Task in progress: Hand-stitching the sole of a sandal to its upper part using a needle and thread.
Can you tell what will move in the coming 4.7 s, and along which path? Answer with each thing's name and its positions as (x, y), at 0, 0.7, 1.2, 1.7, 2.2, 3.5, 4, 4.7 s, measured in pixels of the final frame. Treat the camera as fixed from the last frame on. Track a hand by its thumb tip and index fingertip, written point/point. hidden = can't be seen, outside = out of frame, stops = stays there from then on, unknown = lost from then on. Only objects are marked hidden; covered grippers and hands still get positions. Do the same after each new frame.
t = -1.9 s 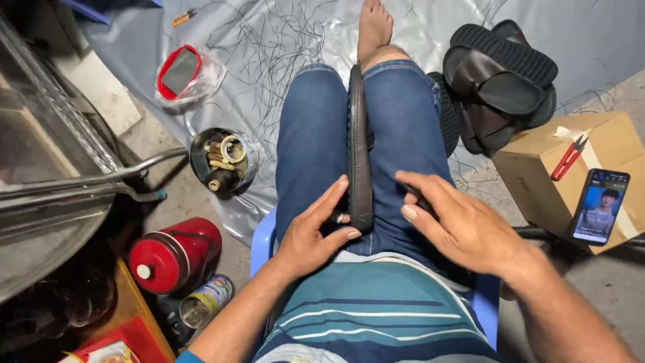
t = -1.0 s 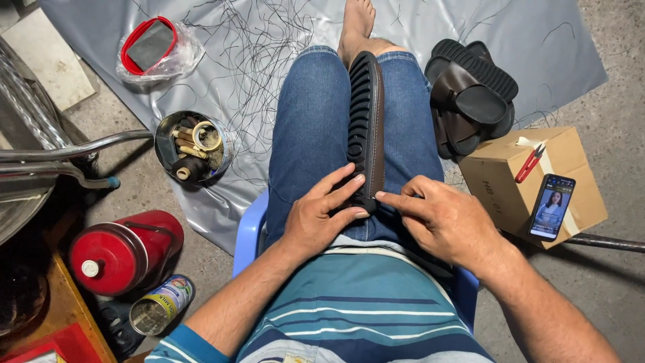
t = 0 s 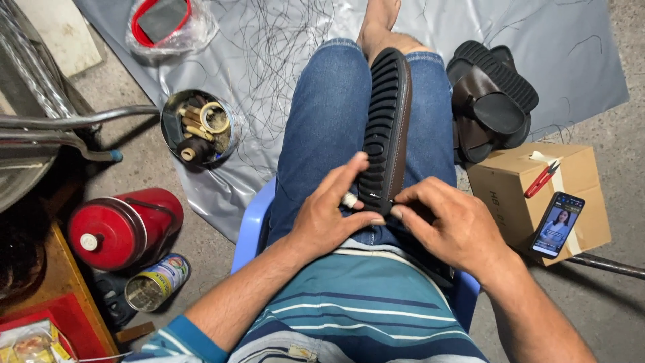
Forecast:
brown sandal with black ribbed sole: (386, 131) (388, 130) (388, 130) (385, 136) (376, 143) stops
stitching awl needle: (395, 203) hidden hidden (388, 208) (487, 242) hidden hidden hidden
left hand: (381, 219)/(364, 156) (345, 225)/(351, 220) (346, 202)/(349, 186) (362, 210)/(372, 189) (232, 168)/(239, 153) outside (59, 156)/(79, 172) (108, 184)/(136, 167)
right hand: (402, 208)/(400, 196) (418, 219)/(409, 211) (396, 220)/(397, 195) (414, 236)/(394, 203) (461, 245)/(466, 237) unknown

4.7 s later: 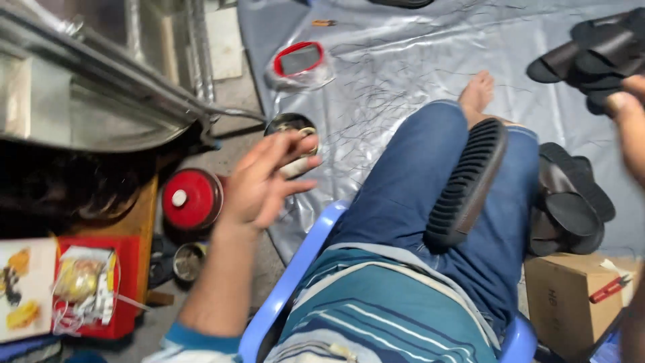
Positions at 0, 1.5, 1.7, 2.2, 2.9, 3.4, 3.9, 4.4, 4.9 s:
stitching awl needle: hidden hidden hidden (448, 226) (418, 235) (436, 231) (448, 230) (430, 242) (430, 240)
black stitching thread: hidden (389, 207) (384, 209) (392, 222) (390, 225) (394, 224) (398, 224) stops
left hand: (281, 145)/(296, 142) (381, 214)/(382, 203) (374, 209)/(378, 202) (367, 207)/(368, 200) (381, 221)/(385, 218) (380, 220)/(389, 210) (381, 221)/(385, 214) (391, 231)/(395, 223) (393, 227)/(398, 219)

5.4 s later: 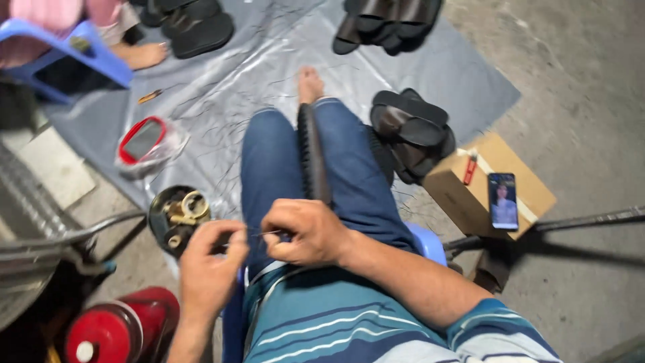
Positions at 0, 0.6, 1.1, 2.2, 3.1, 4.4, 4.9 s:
stitching awl needle: (278, 235) (304, 209) (312, 194) (301, 209) (294, 220) (294, 221) (305, 203)
black stitching thread: (253, 235) (275, 219) (264, 216) (263, 216) (254, 224) (242, 234) (264, 221)
left hand: (245, 236)/(249, 231) (260, 222)/(263, 218) (257, 228)/(257, 220) (251, 236)/(251, 232) (253, 232)/(252, 230) (216, 235)/(215, 234) (214, 242)/(204, 214)
right hand: (271, 236)/(267, 233) (292, 220)/(287, 218) (285, 196)/(282, 192) (278, 214)/(278, 214) (272, 219)/(266, 215) (270, 227)/(256, 201) (281, 213)/(280, 210)

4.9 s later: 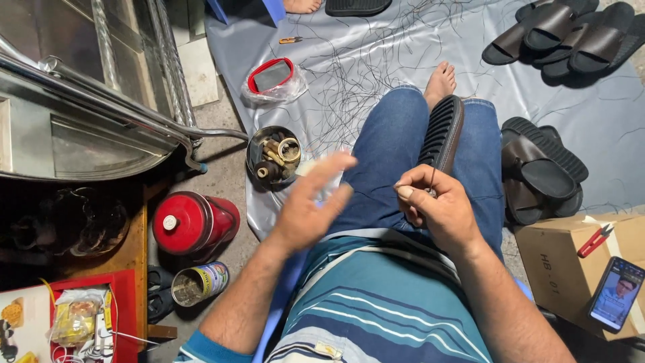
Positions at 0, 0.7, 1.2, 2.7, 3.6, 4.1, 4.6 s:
stitching awl needle: (430, 191) (535, 184) hidden hidden hidden (450, 201) (439, 213)
left hand: (341, 185)/(345, 156) (128, 143)/(124, 136) (87, 192)/(64, 196) (345, 213)/(346, 212) (309, 204)/(321, 182) (426, 208)/(428, 176) (423, 205)/(428, 176)
right hand: (402, 188)/(400, 186) (490, 190)/(482, 190) (512, 168)/(504, 150) (532, 25)/(533, 18) (545, 68)/(552, 66) (451, 208)/(449, 192) (442, 217)/(432, 210)

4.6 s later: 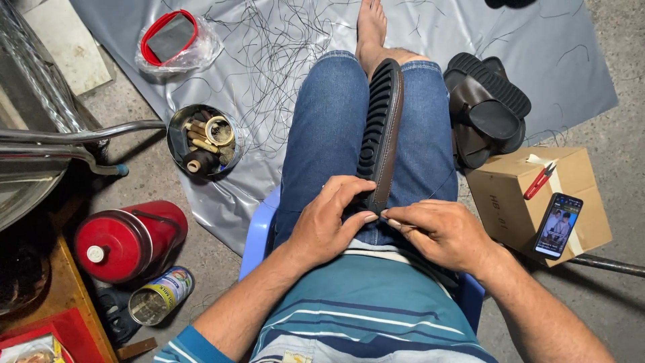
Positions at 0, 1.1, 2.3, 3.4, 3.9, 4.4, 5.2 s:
brown sandal with black ribbed sole: (380, 136) (382, 133) (383, 131) (383, 138) (390, 130) (393, 134) (383, 134)
stitching awl needle: (391, 219) hidden (391, 191) hidden (418, 210) (391, 207) (409, 216)
left hand: (372, 215)/(373, 183) (372, 213)/(370, 197) (373, 208)/(379, 197) (363, 204)/(395, 182) (391, 205)/(394, 200) (377, 222)/(384, 215) (369, 216)/(376, 216)
right hand: (394, 223)/(383, 216) (418, 210)/(389, 193) (401, 201)/(394, 192) (445, 224)/(415, 188) (412, 220)/(404, 177) (396, 212)/(402, 214) (403, 224)/(400, 205)

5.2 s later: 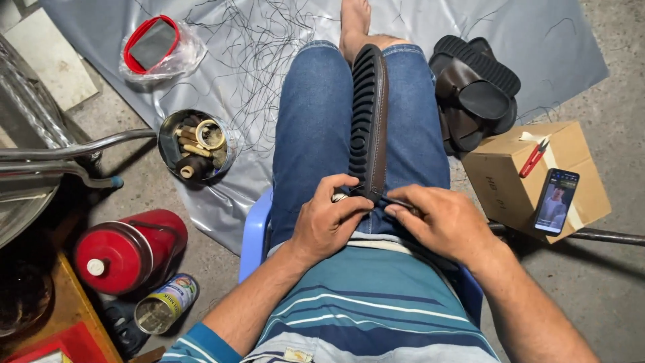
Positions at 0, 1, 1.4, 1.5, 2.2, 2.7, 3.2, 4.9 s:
stitching awl needle: (401, 204) (396, 160) (394, 162) (393, 157) (396, 184) (382, 183) hidden hidden
left hand: (362, 207)/(369, 206) (350, 204)/(355, 177) (347, 224)/(354, 202) (362, 213)/(357, 175) (277, 164)/(268, 151) (367, 200)/(360, 183) (366, 200)/(361, 183) (389, 199)/(391, 173)
right hand: (396, 212)/(392, 194) (386, 159)/(381, 154) (382, 157)/(378, 154) (381, 158)/(377, 154) (422, 201)/(394, 174) (411, 190)/(377, 174) (398, 194)/(377, 174) (453, 197)/(415, 167)

